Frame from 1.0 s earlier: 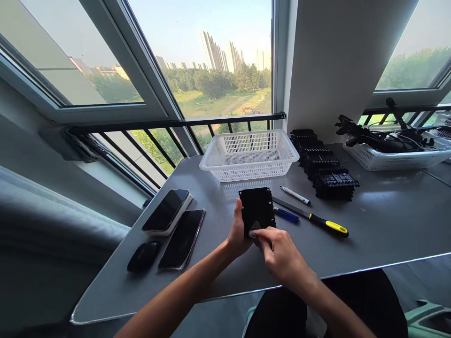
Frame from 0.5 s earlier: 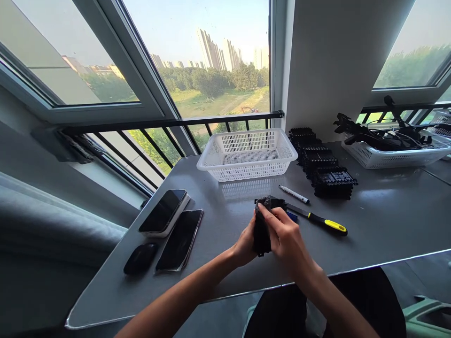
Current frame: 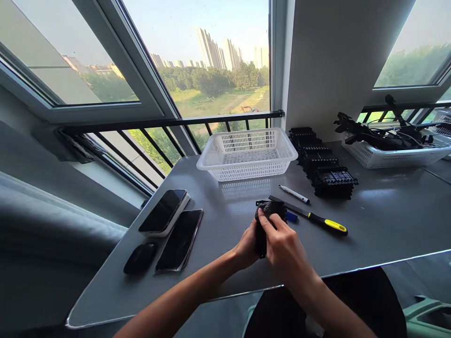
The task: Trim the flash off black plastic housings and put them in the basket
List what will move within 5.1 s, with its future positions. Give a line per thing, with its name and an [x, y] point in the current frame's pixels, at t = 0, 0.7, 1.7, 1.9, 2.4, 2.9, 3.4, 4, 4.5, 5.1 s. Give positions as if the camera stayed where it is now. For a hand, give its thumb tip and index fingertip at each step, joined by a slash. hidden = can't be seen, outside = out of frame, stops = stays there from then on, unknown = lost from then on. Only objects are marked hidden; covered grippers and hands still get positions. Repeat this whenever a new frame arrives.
black plastic housing: [266, 225] [266, 227] [266, 220] [256, 212] [262, 221] [260, 222] [258, 223] [257, 218] [262, 227] [267, 232]
gray sandpaper strip: [264, 208] [263, 209] [259, 217] [254, 244] [273, 205] [280, 205] [281, 207] [289, 204] [274, 206] [276, 202]
left hand: [261, 215]/[275, 222] [260, 215]/[278, 223] [255, 209]/[270, 220] [243, 198]/[269, 207] [264, 211]/[265, 209] [262, 207]/[264, 208] [259, 206]/[260, 208] [257, 202]/[258, 203] [257, 204]/[259, 209] [262, 208]/[265, 210]
right hand: [269, 233]/[253, 209] [266, 232]/[253, 208] [262, 240]/[245, 219] [261, 257]/[245, 255] [281, 215]/[268, 208] [282, 209]/[275, 200] [278, 216]/[267, 207] [286, 211]/[289, 188] [275, 214]/[267, 203] [282, 209]/[274, 199]

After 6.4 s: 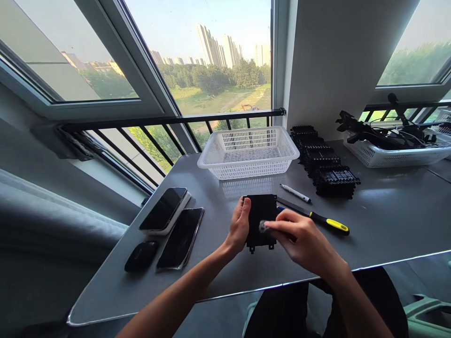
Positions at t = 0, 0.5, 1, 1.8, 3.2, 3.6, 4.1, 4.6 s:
black plastic housing: [260, 221] [265, 227] [269, 234] [258, 196] [255, 212] [259, 213] [256, 212] [247, 197]
gray sandpaper strip: [264, 227] [255, 227] [272, 207] [283, 213] [275, 215] [278, 215] [283, 219] [281, 213]
left hand: [250, 198]/[255, 202] [245, 204]/[264, 208] [248, 209]/[270, 210] [256, 205]/[252, 199] [259, 204]/[254, 198] [263, 206]/[258, 202] [259, 204]/[255, 198] [255, 203]/[245, 204]
right hand: [272, 233]/[261, 229] [262, 233]/[252, 234] [277, 213]/[267, 203] [281, 211]/[279, 211] [277, 220]/[265, 213] [280, 218]/[272, 211] [277, 223]/[270, 221] [279, 213]/[275, 208]

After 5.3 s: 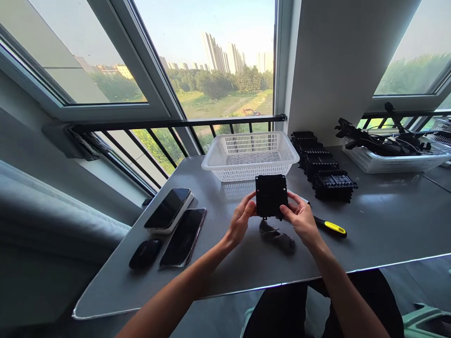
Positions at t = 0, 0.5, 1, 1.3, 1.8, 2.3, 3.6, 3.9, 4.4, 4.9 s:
black plastic housing: [271, 196] [259, 191] [266, 193] [269, 196] [270, 197] [269, 197] [276, 204] [278, 206] [274, 201] [267, 200]
white marker pen: [293, 193] [292, 192] [306, 188] [297, 198] [290, 201] [298, 202] [295, 206] [295, 204] [305, 199] [296, 186]
left hand: [256, 202]/[260, 193] [256, 201]/[251, 192] [261, 206]/[258, 197] [265, 209]/[261, 200] [265, 211]/[261, 201] [265, 209]/[260, 200] [269, 214]/[266, 206] [271, 217]/[268, 207] [269, 212]/[266, 204] [253, 201]/[257, 202]
right hand: [279, 205]/[280, 192] [296, 196]/[293, 187] [301, 192]/[300, 185] [283, 202]/[284, 208] [276, 208]/[278, 212] [283, 206]/[282, 207] [286, 203]/[280, 195] [286, 201]/[280, 192] [295, 197]/[292, 187] [301, 199]/[291, 186]

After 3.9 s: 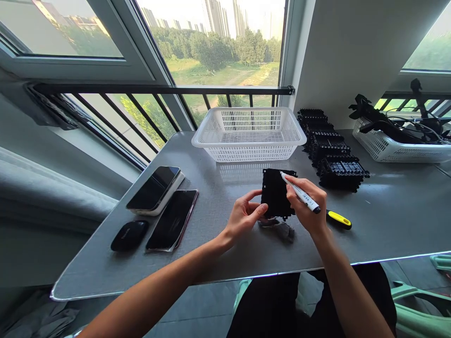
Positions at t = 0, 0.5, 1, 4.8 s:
black plastic housing: [278, 193] [275, 188] [267, 186] [231, 132]
white marker pen: [300, 192] [314, 188] [301, 171] [318, 195]
left hand: [271, 206]/[268, 194] [268, 200]/[265, 190] [251, 186]/[255, 187] [237, 175]/[243, 169]
right hand: [290, 188]/[283, 177] [301, 185]/[298, 173] [304, 186]/[294, 171] unknown

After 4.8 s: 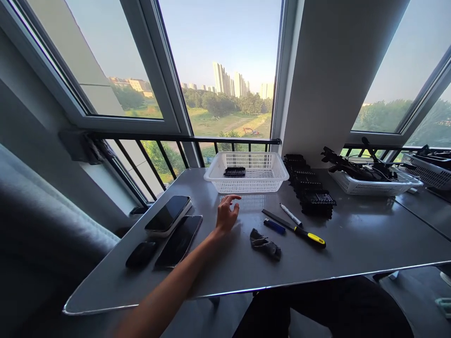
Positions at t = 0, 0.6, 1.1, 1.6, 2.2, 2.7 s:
black plastic housing: [319, 199] [319, 199] [318, 194] [272, 198] [260, 200] [255, 198]
left hand: [237, 203]/[242, 199] [241, 207]/[245, 204] [242, 208]/[245, 205] [251, 208]/[256, 203] [250, 207]/[250, 203] [246, 205]/[245, 200]

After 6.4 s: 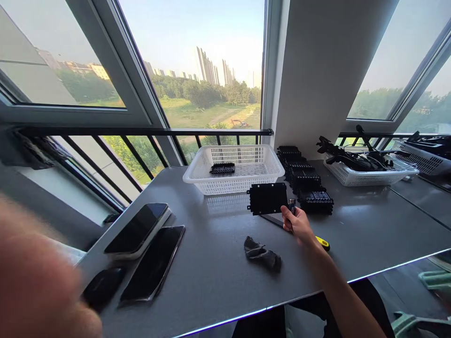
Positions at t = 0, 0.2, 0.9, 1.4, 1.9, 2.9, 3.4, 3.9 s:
black plastic housing: [268, 198] [266, 198] [260, 212] [260, 212] [266, 216] [275, 227] [272, 222] [268, 220]
blue lighter: [292, 207] [290, 209] [286, 216] [278, 227] [268, 240] [264, 241] [271, 236] [283, 227]
right hand: [282, 207]/[287, 216] [281, 208]/[286, 216] [275, 218]/[282, 226] unknown

